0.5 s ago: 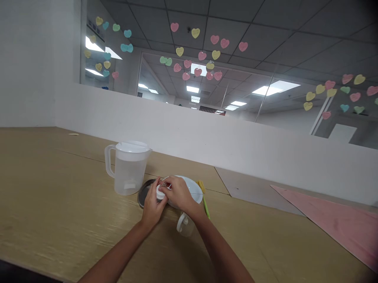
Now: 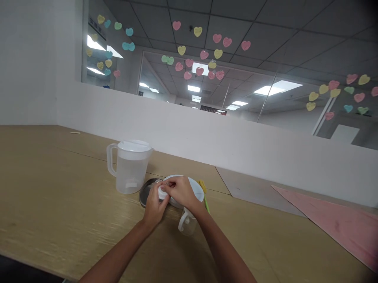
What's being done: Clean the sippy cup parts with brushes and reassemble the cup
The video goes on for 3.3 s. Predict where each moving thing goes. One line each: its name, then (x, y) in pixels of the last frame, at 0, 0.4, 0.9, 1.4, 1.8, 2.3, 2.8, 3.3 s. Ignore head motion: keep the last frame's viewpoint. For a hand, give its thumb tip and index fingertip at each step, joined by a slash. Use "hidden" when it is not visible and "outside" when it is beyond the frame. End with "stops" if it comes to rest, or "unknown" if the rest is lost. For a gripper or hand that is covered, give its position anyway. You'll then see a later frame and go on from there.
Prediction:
white sippy cup lid with spout: (162, 192) (183, 184) (193, 203) (189, 203) (184, 203) (184, 204) (182, 209) (184, 208)
clear sippy cup with white handles: (189, 222) (189, 222) (190, 221) (186, 219) (183, 217) stops
left hand: (167, 192)/(166, 183) (165, 190)/(166, 184) (185, 218)/(179, 220) (175, 209)/(172, 215) (172, 209)/(169, 215) (181, 216)/(172, 215) (181, 218)/(175, 211) (179, 216)/(171, 215)
right hand: (164, 187)/(163, 190) (180, 175)/(185, 179) (191, 200)/(191, 198) (198, 194)/(190, 198) (187, 197)/(186, 196) (181, 193)/(192, 200) (177, 208)/(178, 188) (174, 199)/(183, 193)

